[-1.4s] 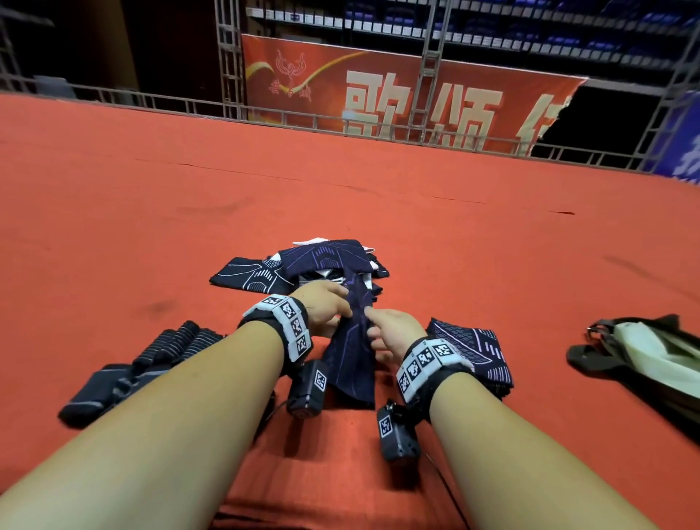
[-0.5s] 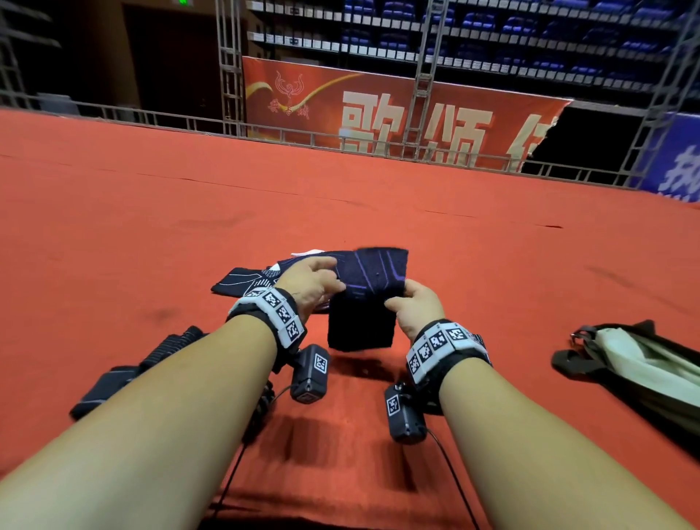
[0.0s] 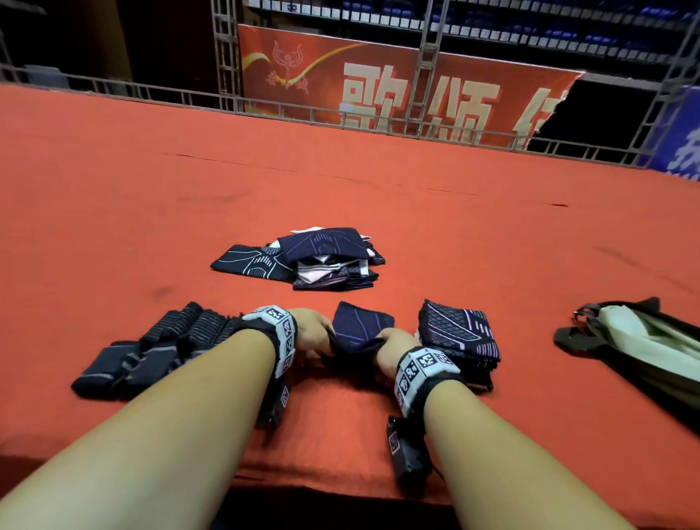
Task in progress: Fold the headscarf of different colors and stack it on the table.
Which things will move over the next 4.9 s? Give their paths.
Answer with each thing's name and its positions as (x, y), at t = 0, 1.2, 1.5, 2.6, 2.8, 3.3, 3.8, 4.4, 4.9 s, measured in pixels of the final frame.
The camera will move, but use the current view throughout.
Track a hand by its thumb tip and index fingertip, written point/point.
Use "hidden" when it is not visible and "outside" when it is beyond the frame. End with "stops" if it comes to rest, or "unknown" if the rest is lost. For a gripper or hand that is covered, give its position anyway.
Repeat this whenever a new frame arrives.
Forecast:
navy headscarf with purple lines: (359, 328) (359, 328) (344, 330) (350, 335) (353, 335) (360, 285) (447, 288) (476, 300) (475, 324)
left hand: (326, 354)/(336, 351) (357, 337)/(345, 316) (350, 342)/(345, 314) (337, 321)/(323, 318) (343, 324)/(331, 324) (337, 271)/(356, 257) (421, 267)/(417, 269) (439, 295)/(438, 292) (461, 323)/(450, 293)
right hand: (382, 354)/(371, 348) (375, 317)/(383, 311) (345, 310)/(355, 307) (368, 327)/(360, 328) (371, 332)/(364, 316) (369, 282)/(365, 304) (462, 269)/(463, 267) (484, 311)/(491, 301) (488, 301)/(486, 290)

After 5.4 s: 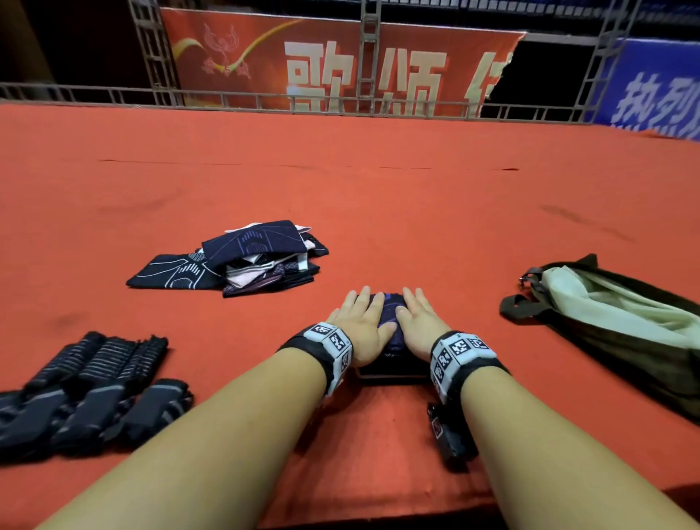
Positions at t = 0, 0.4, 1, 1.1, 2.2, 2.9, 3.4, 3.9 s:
navy headscarf with purple lines: (392, 322) (383, 314) (390, 307) stops
navy headscarf with purple lines: (254, 242) (254, 242) (252, 239) (253, 241) (252, 304) (303, 307) (286, 303) (282, 343)
left hand: (391, 323)/(378, 293) (394, 321)/(381, 292) (230, 277)/(218, 273) (222, 282)/(217, 278) (199, 238)/(239, 225) (262, 295)/(260, 295) (241, 323)/(241, 308) (245, 367)/(234, 374)
right hand: (400, 309)/(404, 291) (397, 308)/(403, 289) (278, 273)/(282, 262) (267, 283)/(269, 273) (248, 274)/(251, 266) (306, 262)/(297, 268) (308, 306)/(298, 305) (306, 355)/(315, 354)

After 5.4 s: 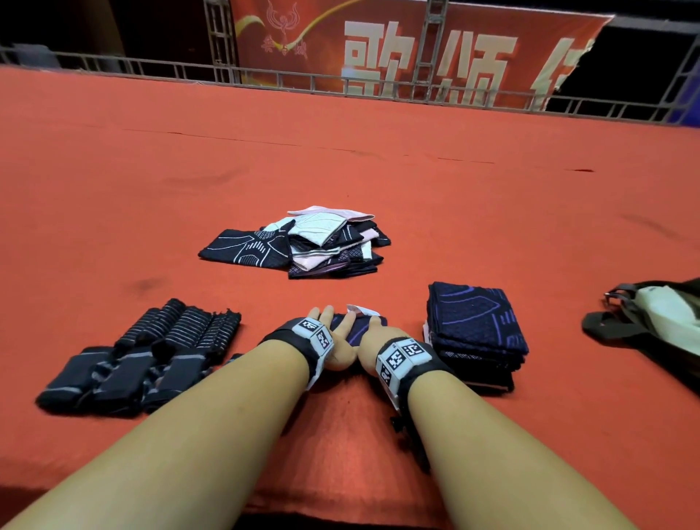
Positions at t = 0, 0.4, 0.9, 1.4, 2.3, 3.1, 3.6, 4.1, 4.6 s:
navy headscarf with purple lines: (359, 330) (353, 341) (344, 310) (433, 260) (478, 309) (484, 307) (517, 295) (508, 296) (504, 298)
stack of folded dark headscarves: (478, 361) (478, 361) (478, 361) (478, 361) (478, 361) (504, 365) (538, 343) (524, 339) (524, 339)
left hand: (362, 344)/(350, 312) (349, 321)/(342, 297) (334, 291)/(332, 285) (417, 236)/(412, 245) (479, 309)/(457, 280) (467, 297)/(455, 316) (510, 292)/(464, 281) (507, 300)/(493, 274) (504, 286)/(487, 273)
right hand: (367, 350)/(386, 311) (374, 343)/(371, 312) (357, 322)/(370, 328) (451, 244)/(444, 269) (489, 301)/(494, 276) (485, 307)/(479, 318) (526, 295)/(539, 288) (512, 288)/(510, 273) (517, 294)/(514, 279)

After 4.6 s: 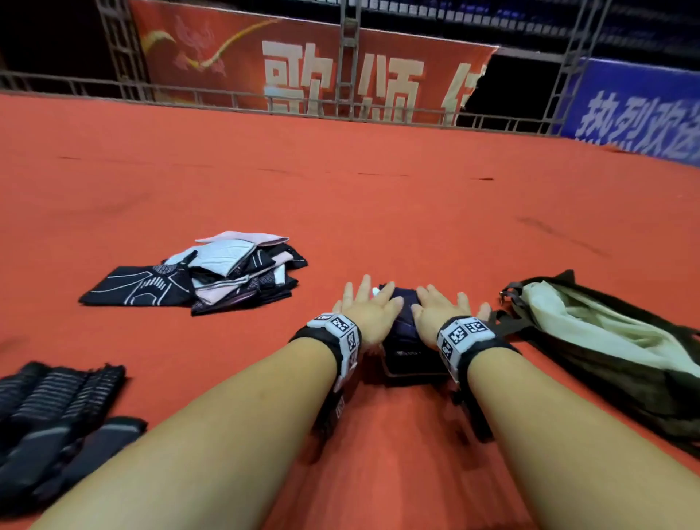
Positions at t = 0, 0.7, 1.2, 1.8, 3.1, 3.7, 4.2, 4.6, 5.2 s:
black headscarf with pink lattice pattern: hidden (240, 296) (240, 296) (223, 250) (282, 313) (294, 371) (304, 399) (303, 400) (308, 392)
pink headscarf: (215, 292) (215, 292) (215, 292) (263, 245) (279, 326) stops
left hand: (402, 301)/(390, 287) (225, 329)/(213, 316) (232, 326)/(225, 317) (183, 253)/(215, 228) (226, 289)/(216, 286) (240, 354)/(243, 356) (238, 433)/(264, 407) (256, 405)/(259, 398) (275, 389)/(270, 388)
right hand: (418, 305)/(417, 290) (256, 351)/(273, 321) (267, 354)/(274, 320) (259, 352)/(278, 317) (312, 266)/(302, 260) (328, 353)/(330, 358) (352, 403)/(327, 392) (346, 406)/(327, 390) (358, 405)/(329, 390)

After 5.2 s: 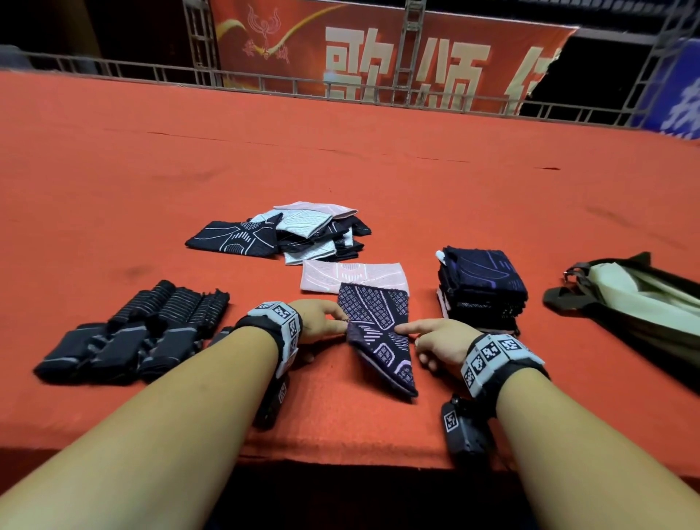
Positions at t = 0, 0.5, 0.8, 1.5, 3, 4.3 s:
black headscarf with pink lattice pattern: (377, 333) (378, 317) (376, 306) (370, 307) (376, 308) (366, 306)
left hand: (351, 325)/(346, 325) (349, 315)/(341, 326) (352, 317)/(333, 331) (339, 308)/(328, 309) (374, 324)/(366, 299) (314, 285)/(316, 271)
right hand: (422, 350)/(396, 334) (413, 360)/(399, 343) (391, 322)/(401, 336) (397, 315)/(406, 324) (379, 322)/(389, 298) (372, 330)/(388, 300)

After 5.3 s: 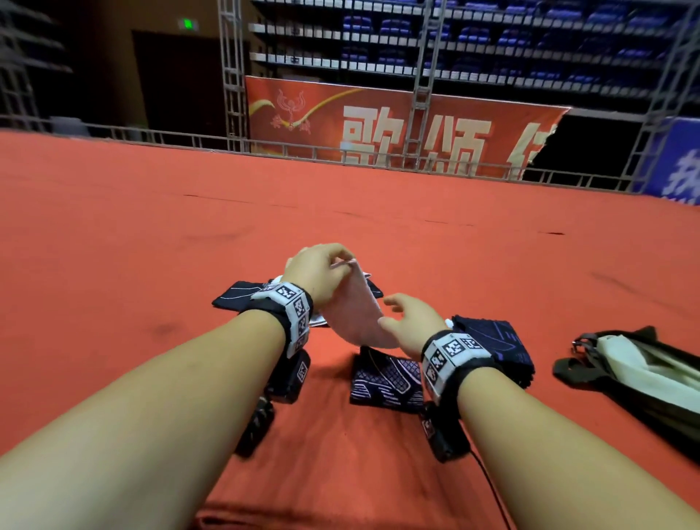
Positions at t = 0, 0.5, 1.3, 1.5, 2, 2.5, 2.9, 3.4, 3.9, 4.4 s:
pink headscarf: (354, 309) (373, 346) (402, 306) (392, 372) (390, 377) (387, 378) (389, 381) (395, 360) (395, 378) (397, 376)
left hand: (348, 265)/(357, 264) (370, 257)/(368, 263) (372, 333)/(367, 320) (365, 397)/(363, 390) (373, 403)/(361, 404) (375, 394)/(364, 397) (376, 397)/(366, 395) (369, 372)/(369, 351) (389, 388)/(385, 362) (389, 387)/(386, 362)
right hand: (379, 320)/(381, 301) (385, 313)/(395, 324) (419, 330)/(413, 315) (414, 394)/(400, 382) (409, 397)/(407, 391) (409, 391)/(420, 376) (406, 389)/(415, 392) (409, 369)/(422, 355) (406, 386)/(407, 361) (413, 392)/(430, 383)

